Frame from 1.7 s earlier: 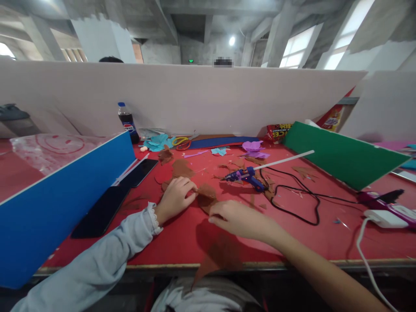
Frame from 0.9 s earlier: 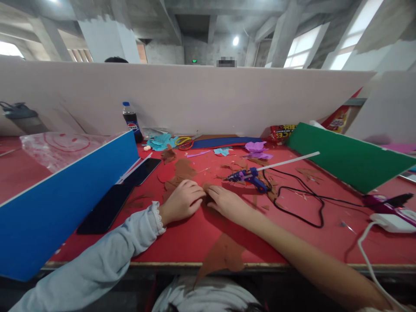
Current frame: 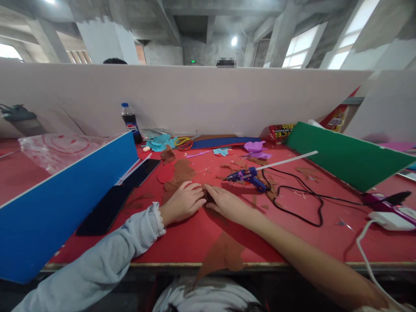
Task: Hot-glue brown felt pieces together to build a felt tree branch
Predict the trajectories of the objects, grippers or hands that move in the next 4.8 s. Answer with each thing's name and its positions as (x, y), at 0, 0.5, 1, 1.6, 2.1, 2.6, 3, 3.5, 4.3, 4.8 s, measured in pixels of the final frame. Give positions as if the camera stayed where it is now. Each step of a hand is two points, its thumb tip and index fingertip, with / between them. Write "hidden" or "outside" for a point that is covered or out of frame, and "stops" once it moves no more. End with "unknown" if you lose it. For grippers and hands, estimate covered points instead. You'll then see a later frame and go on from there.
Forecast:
wooden toothpick: hidden hidden hidden hidden (183, 181) (197, 186) (210, 190) (209, 197) (203, 194) (196, 184)
left hand: (204, 200)/(209, 196) (204, 199)/(205, 195) (192, 186)/(197, 181) (177, 182)/(176, 182) (177, 181)/(175, 183) (178, 176)/(181, 170) (197, 200)/(207, 194) (197, 206)/(208, 200) (189, 204)/(200, 198) (185, 198)/(195, 192)
right hand: (208, 206)/(203, 187) (208, 205)/(204, 188) (207, 205)/(203, 187) (213, 199)/(214, 202) (212, 202)/(215, 205) (215, 196)/(215, 200) (212, 213)/(219, 217) (213, 209)/(217, 213) stops

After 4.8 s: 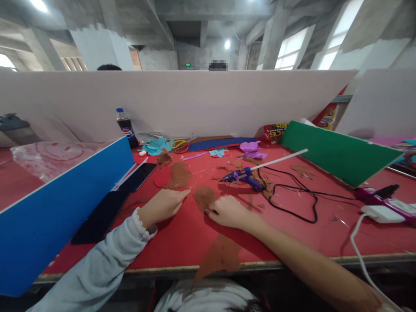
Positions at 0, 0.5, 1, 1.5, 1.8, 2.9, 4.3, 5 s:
wooden toothpick: (193, 186) (205, 198) (209, 201) (208, 195) (183, 182) hidden hidden hidden
left hand: (182, 201)/(192, 194) (195, 206)/(203, 201) (196, 208)/(206, 205) (195, 202)/(205, 197) (178, 188)/(180, 182) (193, 193)/(190, 195) stops
right hand: (209, 209)/(215, 214) (207, 216)/(212, 218) (207, 216)/(213, 218) (208, 216)/(214, 220) (206, 217)/(215, 221) (224, 190)/(236, 201) (224, 192)/(233, 202) (224, 193)/(233, 202)

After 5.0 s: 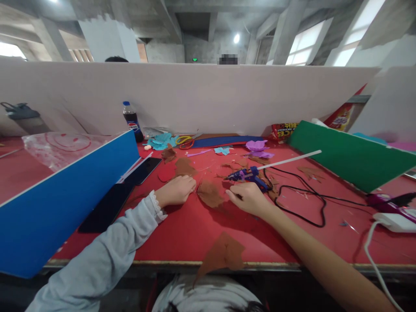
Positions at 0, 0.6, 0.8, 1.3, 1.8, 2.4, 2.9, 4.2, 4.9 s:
layered brown felt leaf piece: (210, 193) (210, 191) (210, 192) (210, 190) (210, 189) (209, 183) (210, 197) (209, 202) (212, 204)
wooden toothpick: hidden hidden hidden (198, 191) (199, 191) (198, 187) (201, 197) (190, 178) (189, 178)
left hand: (194, 189)/(191, 192) (194, 189)/(194, 193) (195, 190)/(194, 193) (196, 193)/(193, 195) (198, 191)/(195, 193) (197, 186)/(194, 188) (197, 198)/(195, 200) (195, 200)/(194, 203) (198, 201)/(197, 204)
right hand: (229, 191)/(238, 201) (229, 191)/(238, 201) (229, 192)/(238, 201) (228, 192)/(237, 202) (229, 193)/(237, 202) (230, 191)/(239, 202) (230, 191)/(238, 201) (217, 208)/(212, 198) (217, 215)/(211, 200)

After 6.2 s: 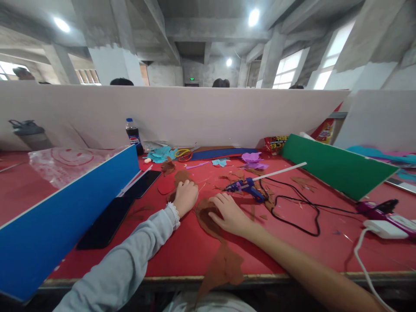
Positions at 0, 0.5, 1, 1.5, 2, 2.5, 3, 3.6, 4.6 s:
left hand: (199, 192)/(196, 193) (190, 193)/(190, 195) (191, 193)/(190, 193) (184, 188)/(182, 191) (182, 187)/(187, 185) (185, 192)/(184, 194) (179, 199)/(180, 204) (178, 201)/(181, 205) (179, 197)/(181, 200)
right hand: (212, 213)/(210, 208) (217, 208)/(212, 206) (217, 209)/(212, 207) (219, 209)/(213, 208) (218, 211)/(213, 208) (216, 215)/(210, 209) (216, 213)/(207, 204) (214, 205)/(206, 198) (213, 204)/(212, 207)

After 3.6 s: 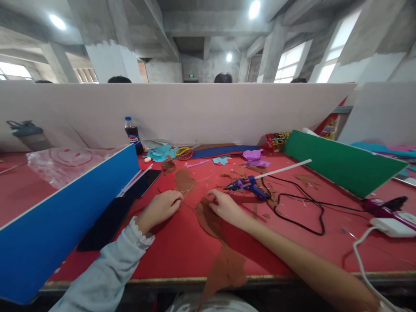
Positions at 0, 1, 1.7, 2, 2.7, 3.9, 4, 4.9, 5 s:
left hand: (179, 201)/(182, 205) (180, 197)/(182, 200) (187, 202)/(191, 205) (189, 206)/(194, 206) (192, 203)/(200, 205) (193, 202)/(196, 205) (192, 201)/(196, 205) (195, 202)/(197, 203) (197, 203)/(197, 202)
right hand: (215, 204)/(207, 197) (214, 203)/(213, 206) (213, 216)/(213, 217) (214, 220)/(214, 222) stops

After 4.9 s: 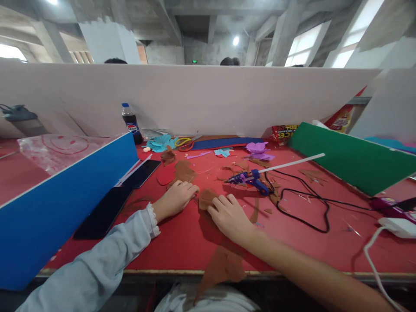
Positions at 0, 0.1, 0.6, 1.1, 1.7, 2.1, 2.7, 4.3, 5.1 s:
layered brown felt leaf piece: (207, 200) (207, 200) (209, 203) (209, 202) (209, 203) (209, 202) (208, 202) (210, 205) (210, 209)
left hand: (194, 194)/(196, 195) (196, 195)/(196, 194) (192, 197)/(193, 198) (193, 195)/(191, 197) (193, 195)/(191, 199) (191, 195)/(192, 198) (192, 195)/(194, 200) (193, 209)/(204, 209) (191, 212)/(204, 209)
right hand: (214, 211)/(214, 214) (214, 211)/(214, 214) (216, 217)/(216, 217) (215, 218)/(216, 217) (215, 217)/(216, 217) (215, 217)/(217, 219) (215, 217)/(216, 218) (224, 205)/(228, 209) (248, 189)/(246, 181)

